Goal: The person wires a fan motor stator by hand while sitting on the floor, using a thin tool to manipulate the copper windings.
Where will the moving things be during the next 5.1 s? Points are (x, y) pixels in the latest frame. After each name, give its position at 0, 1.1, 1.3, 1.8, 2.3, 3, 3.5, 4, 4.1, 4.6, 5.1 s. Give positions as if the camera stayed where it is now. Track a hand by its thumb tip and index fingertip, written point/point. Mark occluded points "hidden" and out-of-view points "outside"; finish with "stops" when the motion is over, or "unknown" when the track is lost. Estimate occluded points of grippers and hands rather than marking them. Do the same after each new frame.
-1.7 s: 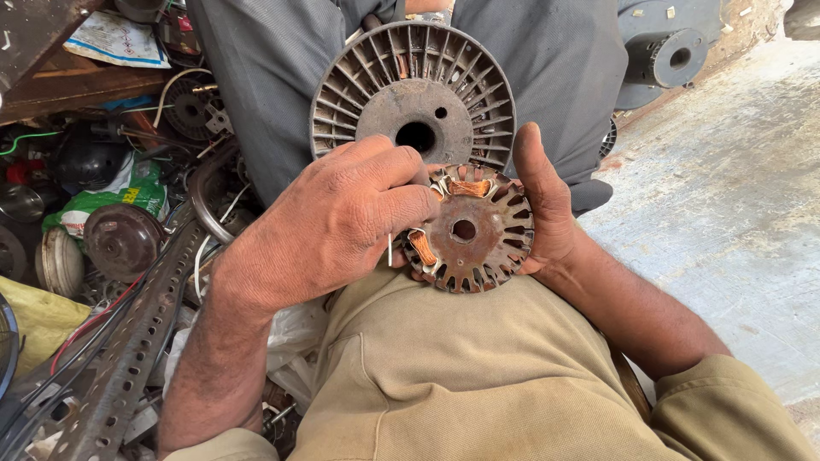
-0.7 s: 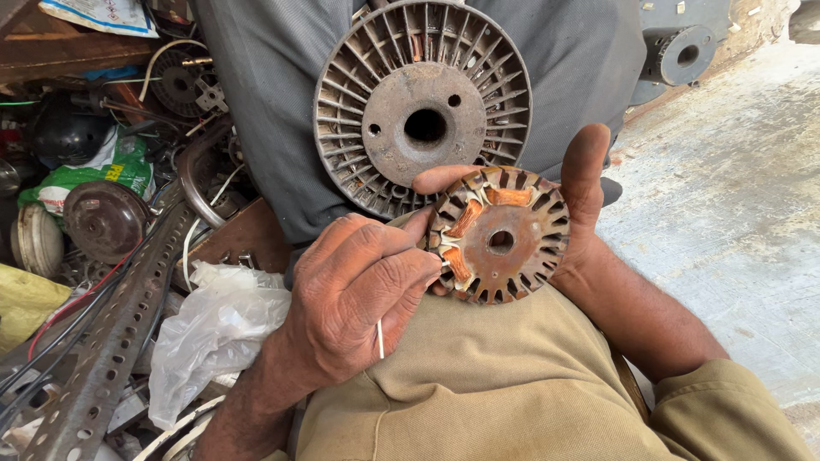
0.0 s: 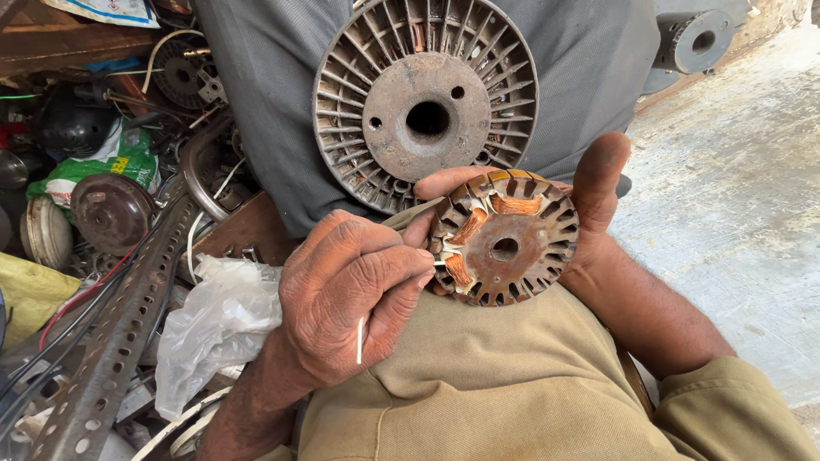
fan motor stator with copper windings: (504, 239) (501, 228) (505, 234) (490, 239) (481, 244) (484, 245) (483, 243) (487, 240) (489, 229) (497, 228) (493, 242)
thin white stick tool: (363, 333) (348, 328) (350, 329) (332, 316) (404, 299) (425, 303) (403, 312) (338, 333) (367, 341) (439, 299) (448, 312)
left hand: (432, 273)/(420, 255) (402, 262)/(410, 245) (411, 267)/(406, 237) (380, 226)/(391, 202) (441, 223)/(454, 205) (432, 235)/(457, 211) (438, 254)/(455, 238) (400, 286)/(406, 253) (401, 294)/(415, 265) (438, 306)/(455, 283) (458, 256)/(483, 204)
right hand: (629, 139)/(435, 196) (599, 117)/(431, 188) (608, 122)/(431, 191) (595, 129)/(413, 199) (572, 137)/(449, 175) (575, 135)/(449, 175) (572, 135)/(463, 161) (595, 121)/(408, 194) (594, 104)/(413, 181) (558, 114)/(413, 182) (568, 191)/(460, 218)

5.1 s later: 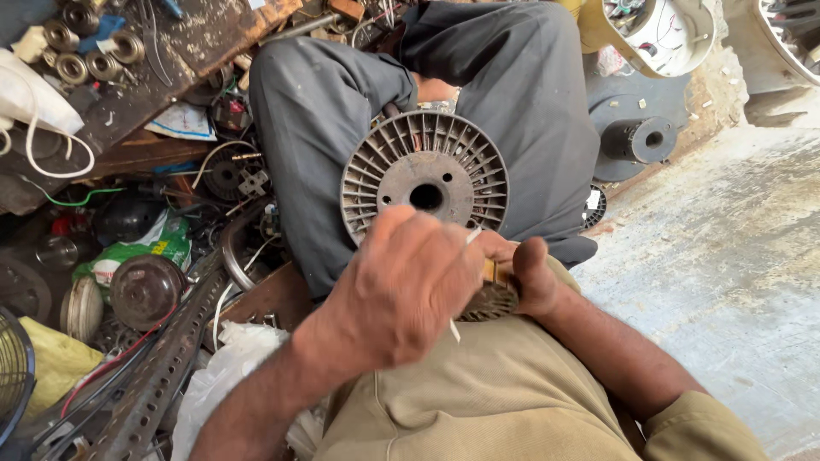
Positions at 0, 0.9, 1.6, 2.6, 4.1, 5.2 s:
fan motor stator with copper windings: (489, 288) (475, 291) (472, 290) (472, 286) (474, 296) (469, 297)
thin white stick tool: (454, 328) (395, 362) (407, 341) (302, 331) (366, 426) (318, 354)
left hand: (460, 284)/(478, 242) (426, 298)/(427, 277) (427, 291)/(437, 266) (359, 264)/(367, 250) (435, 379)/(423, 352) (390, 329)/(385, 314)
right hand: (548, 242)/(460, 269) (546, 214)/(439, 252) (540, 215)/(446, 247) (541, 212)/(430, 254) (552, 244)/(427, 267) (544, 249)/(427, 270)

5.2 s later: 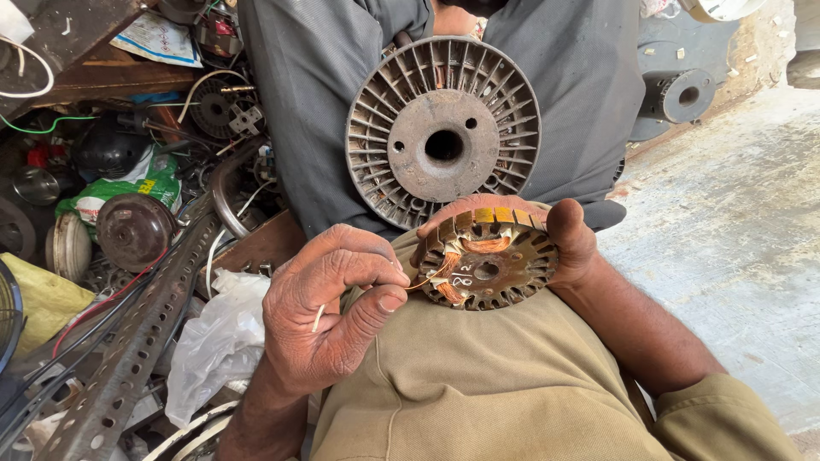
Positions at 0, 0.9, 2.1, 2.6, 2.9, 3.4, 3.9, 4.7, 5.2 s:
fan motor stator with copper windings: (486, 261) (487, 260) (493, 260) (494, 271) (493, 268) (497, 271) (493, 322) (478, 312) (473, 309)
thin white stick tool: (319, 316) (403, 326) (289, 293) (344, 323) (381, 375) (432, 381) (415, 445) (391, 329) (381, 329)
left hand: (401, 293)/(395, 276) (459, 261)/(445, 239) (393, 276)/(383, 254) (411, 253)/(423, 229) (471, 310)/(452, 282) (476, 308)/(463, 280) (468, 355)/(457, 349) (447, 313)/(443, 267) (429, 316)/(436, 274)
right hand: (580, 211)/(439, 230) (571, 204)/(454, 215) (587, 205)/(440, 228) (599, 236)/(435, 247) (587, 230)/(436, 239) (589, 271)/(436, 246) (537, 297)/(473, 285) (500, 262)/(492, 275) (555, 237)/(525, 250)

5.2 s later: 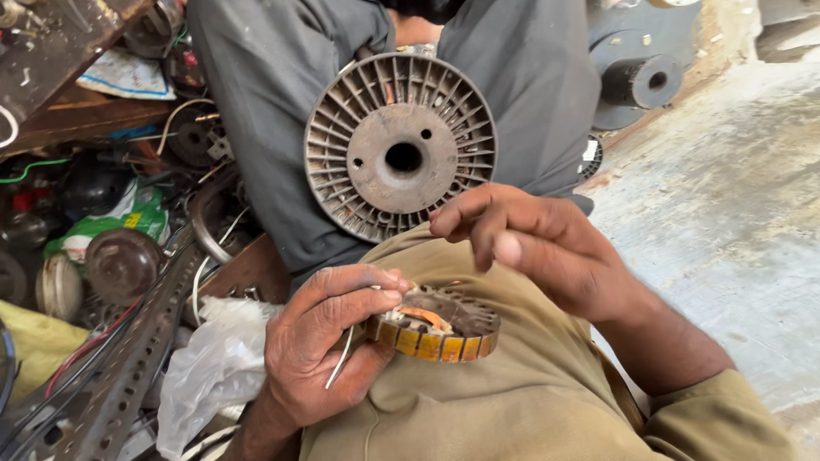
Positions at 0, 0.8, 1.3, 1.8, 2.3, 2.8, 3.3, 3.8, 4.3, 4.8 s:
fan motor stator with copper windings: (433, 325) (435, 320) (430, 304) (420, 281) (430, 287) (440, 299) (440, 296) (409, 262) (421, 255) (423, 259)
thin white stick tool: (341, 355) (344, 355) (351, 340) (358, 333) (364, 341) (367, 360) (364, 352) (330, 276) (285, 286) (326, 338)
left hand: (393, 335)/(390, 295) (408, 335)/(398, 294) (402, 322)/(390, 273) (413, 316)/(390, 260) (415, 310)/(399, 261) (419, 325)/(414, 275) (419, 322)/(408, 272) (393, 274)/(371, 231) (316, 247)/(325, 221) (366, 271)/(366, 256)
right hand: (498, 249)/(475, 263) (472, 251)/(463, 260) (465, 348)/(478, 252) (420, 333)/(413, 233) (455, 225)/(437, 214) (478, 221)/(468, 220) (503, 156)/(492, 171) (456, 261)/(455, 206) (439, 252)/(423, 208) (437, 261)/(422, 212)

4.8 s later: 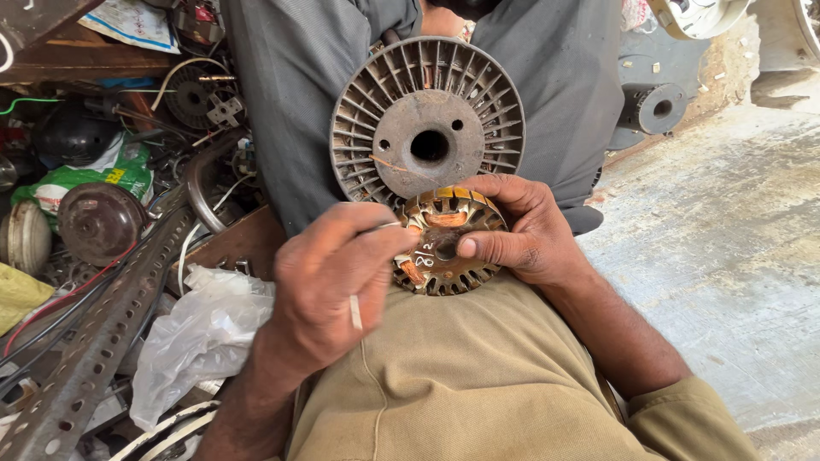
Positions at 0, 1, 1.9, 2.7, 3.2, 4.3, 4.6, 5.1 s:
fan motor stator with copper windings: (448, 242) (457, 237) (458, 219) (443, 196) (472, 225) (489, 214) (488, 213) (493, 208)
thin white stick tool: (356, 307) (438, 297) (401, 271) (408, 217) (429, 238) (467, 217) (402, 220) (287, 225)
left hand: (402, 244)/(409, 228) (441, 220)/(437, 212) (477, 294)/(408, 172) (453, 262)/(424, 118) (489, 308)/(458, 140) (478, 239)/(465, 201) (433, 221)/(430, 216) (292, 168)/(293, 130)
right hand: (465, 246)/(452, 196) (469, 238)/(459, 190) (479, 219)/(475, 169) (530, 249)/(550, 109) (519, 299)/(468, 142) (563, 241)/(462, 162) (568, 244)/(446, 159) (578, 235)/(442, 152)

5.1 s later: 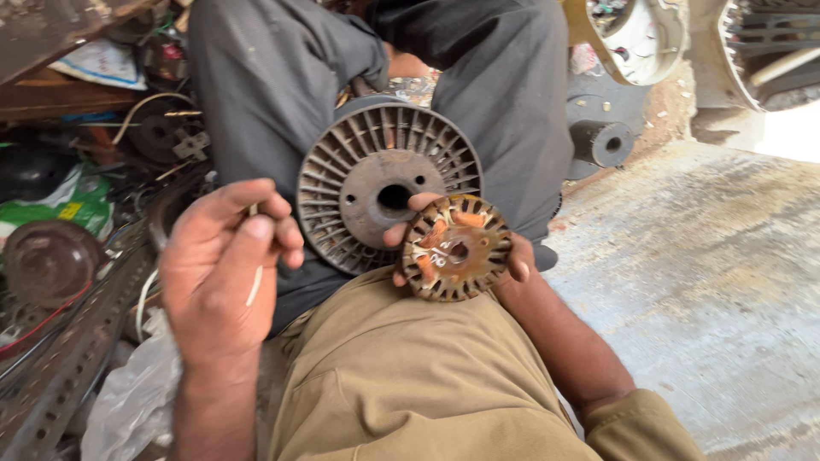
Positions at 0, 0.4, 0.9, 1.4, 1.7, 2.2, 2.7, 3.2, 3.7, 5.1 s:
fan motor stator with copper windings: (456, 250) (456, 249) (455, 242) (431, 253) (413, 269) (350, 274) (348, 271) (350, 276) (373, 274) (410, 242)
thin white stick tool: (255, 279) (330, 261) (379, 218) hidden hidden hidden hidden hidden hidden hidden
left hand: (260, 222)/(260, 187) (324, 238)/(345, 221) (432, 314)/(394, 215) (444, 336)/(391, 205) (434, 327)/(376, 204) (256, 323)/(391, 236) (237, 311)/(390, 222) (260, 343)/(387, 219) (322, 304)/(369, 228) (381, 272)/(356, 232)
right hand: (534, 273)/(406, 198) (559, 257)/(410, 198) (555, 260)/(415, 187) (506, 311)/(401, 182) (494, 340)/(389, 197) (484, 196)/(483, 153) (433, 199)/(448, 178) (424, 222)/(436, 179) (431, 341)/(413, 209) (486, 204)/(407, 192)

